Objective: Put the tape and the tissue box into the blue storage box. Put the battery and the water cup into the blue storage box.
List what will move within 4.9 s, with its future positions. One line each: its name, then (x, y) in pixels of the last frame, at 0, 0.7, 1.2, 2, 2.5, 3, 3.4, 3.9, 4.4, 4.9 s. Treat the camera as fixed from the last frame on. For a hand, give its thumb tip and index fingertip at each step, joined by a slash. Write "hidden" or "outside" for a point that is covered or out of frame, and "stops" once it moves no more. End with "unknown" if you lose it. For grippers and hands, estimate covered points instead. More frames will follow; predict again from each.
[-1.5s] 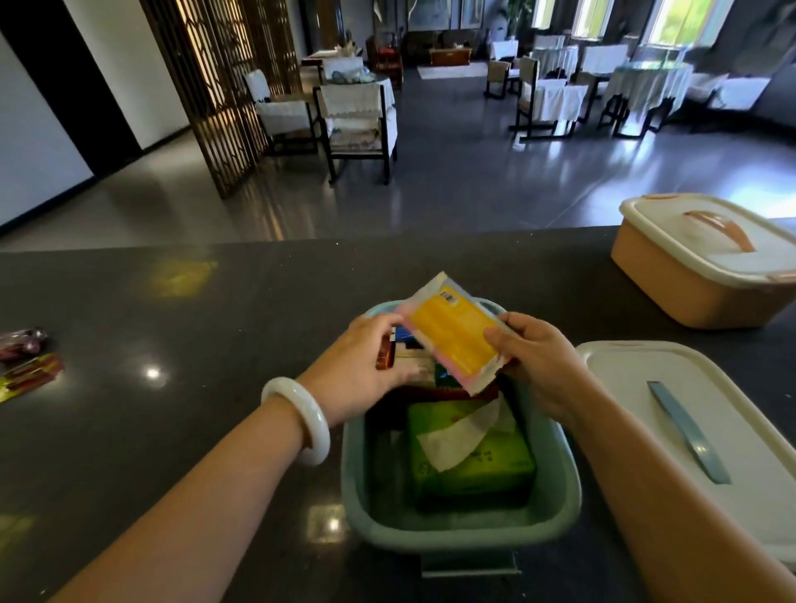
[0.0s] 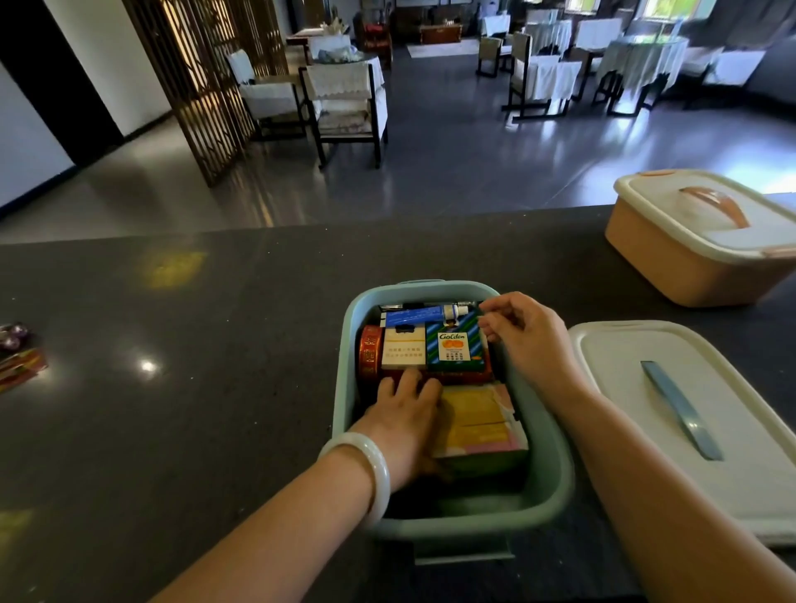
yellow and pink flat packet: (474, 419) (455, 426) stops
yellow card of batteries: (21, 369) (21, 369) (21, 369) (21, 369) (21, 369) (21, 369) (21, 369) (12, 376) (57, 369) (86, 379)
red and black battery pack: (11, 337) (11, 337) (11, 337) (11, 337) (11, 337) (11, 337) (11, 337) (11, 337) (16, 342) (4, 390)
left hand: (442, 478)/(441, 394) (427, 460)/(438, 391) (434, 460)/(440, 392) (439, 455)/(444, 382) (328, 363)/(315, 335) (6, 450)/outside outside outside outside/(1, 322) (7, 400)/outside
right hand: (493, 314)/(484, 305) (454, 369)/(457, 333) (462, 371)/(458, 333) (459, 375)/(460, 337) (383, 328)/(371, 308) (124, 383)/(106, 354) outside outside (40, 376)/(50, 349) (64, 388)/(87, 355)

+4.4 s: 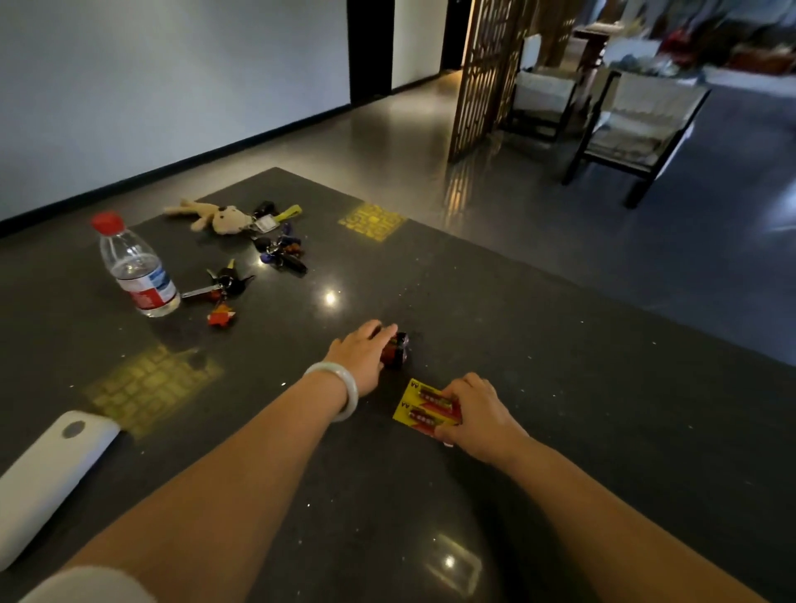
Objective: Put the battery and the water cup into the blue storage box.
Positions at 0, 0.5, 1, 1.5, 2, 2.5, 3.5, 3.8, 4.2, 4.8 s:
yellow card of batteries: (427, 409) (468, 456) outside outside outside outside outside outside outside outside
red and black battery pack: (393, 349) (396, 426) (709, 557) outside outside outside outside outside outside outside
left hand: (381, 364)/(392, 323) (406, 451)/(385, 399) outside/(692, 494) unknown
right hand: (429, 427)/(435, 387) (468, 478)/(487, 434) outside unknown

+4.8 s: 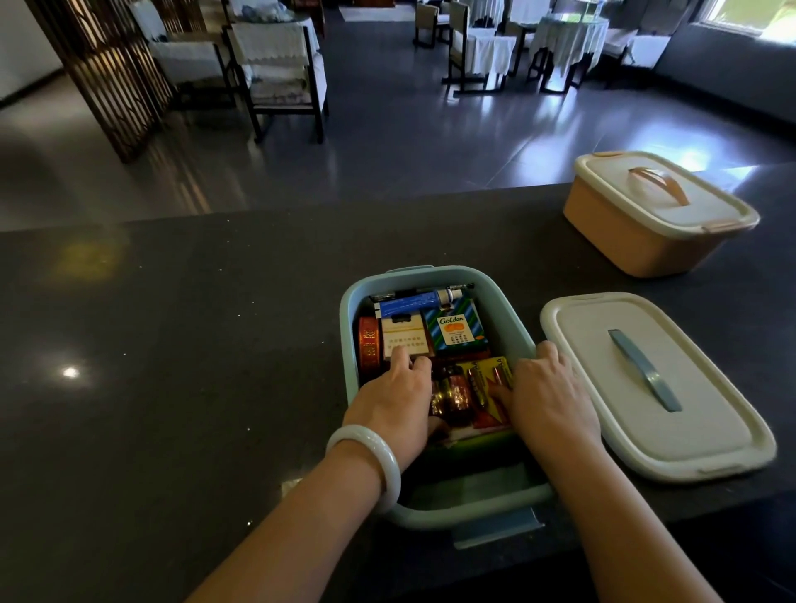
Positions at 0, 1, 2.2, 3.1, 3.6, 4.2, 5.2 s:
water bottle with red cap: hidden hidden outside outside outside outside (33, 351)
left hand: (438, 413)/(432, 368) (435, 393)/(423, 342) outside outside outside outside outside/(34, 314)
right hand: (492, 379)/(507, 368) (483, 366)/(493, 346) outside outside outside outside (59, 401)/(72, 322)

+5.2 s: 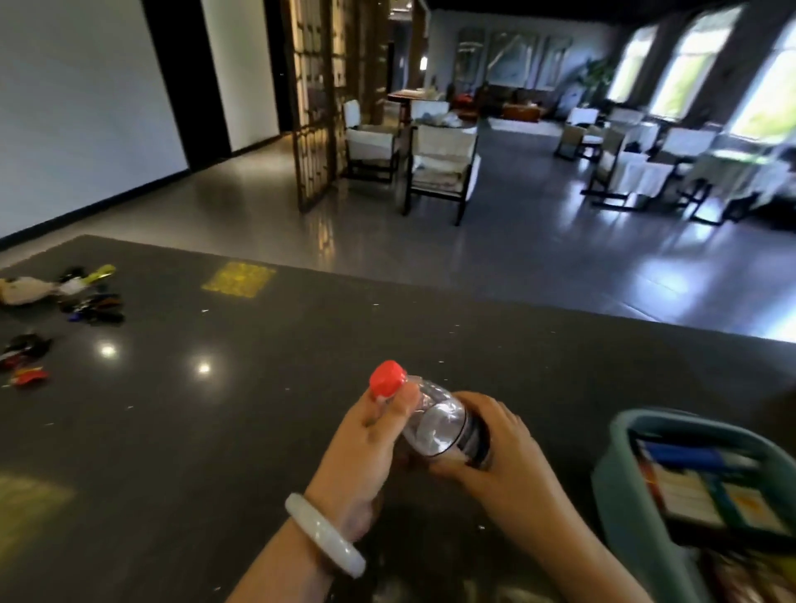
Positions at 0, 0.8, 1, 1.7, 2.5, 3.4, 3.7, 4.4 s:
water bottle with red cap: (434, 420) outside outside outside outside outside outside outside
left hand: (426, 386)/(430, 385) outside outside outside outside outside outside outside
right hand: (424, 466)/(443, 397) outside outside outside outside outside outside outside

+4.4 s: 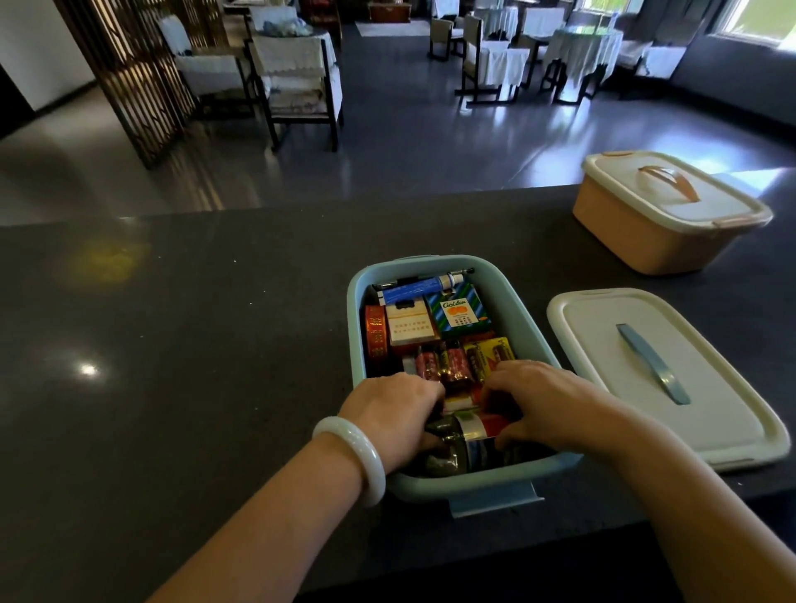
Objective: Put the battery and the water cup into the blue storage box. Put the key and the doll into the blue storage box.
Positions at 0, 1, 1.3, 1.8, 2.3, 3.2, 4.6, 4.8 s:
key bunch with blue fob: hidden outside outside outside outside outside (180, 307) (330, 304)
key bunch with red charm: hidden outside outside outside outside outside (81, 319) (192, 301)
left hand: (447, 433)/(449, 403) outside outside outside outside outside (108, 326)/(89, 303) (223, 306)/(211, 279)
right hand: (484, 439)/(471, 400) (7, 347)/(15, 321) outside outside outside outside (168, 284)/(150, 264) (340, 275)/(302, 262)

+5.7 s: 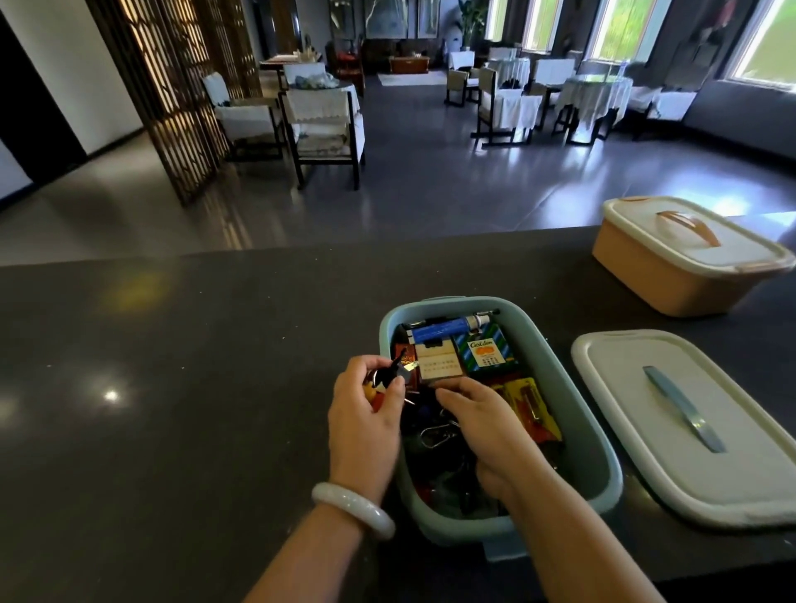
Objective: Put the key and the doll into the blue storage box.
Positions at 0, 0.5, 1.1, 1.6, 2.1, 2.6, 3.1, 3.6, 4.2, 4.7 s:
key bunch with red charm: (387, 380) (389, 381) (495, 428) (488, 453) (465, 463) (449, 460) (446, 460) (442, 466) hidden hidden
left hand: (401, 376)/(393, 361) (408, 376)/(401, 361) (513, 446)/(523, 403) (476, 442)/(490, 415) (428, 421)/(424, 373) (418, 406)/(384, 367) (414, 405)/(384, 366) (395, 395)/(379, 365) (213, 406)/(187, 371) outside
right hand: (438, 390)/(424, 383) (449, 399)/(432, 385) (527, 439)/(511, 418) (523, 437)/(515, 435) (472, 469)/(471, 426) (452, 443)/(452, 437) (441, 456)/(442, 435) (427, 394)/(424, 382) (253, 391)/(237, 371) outside

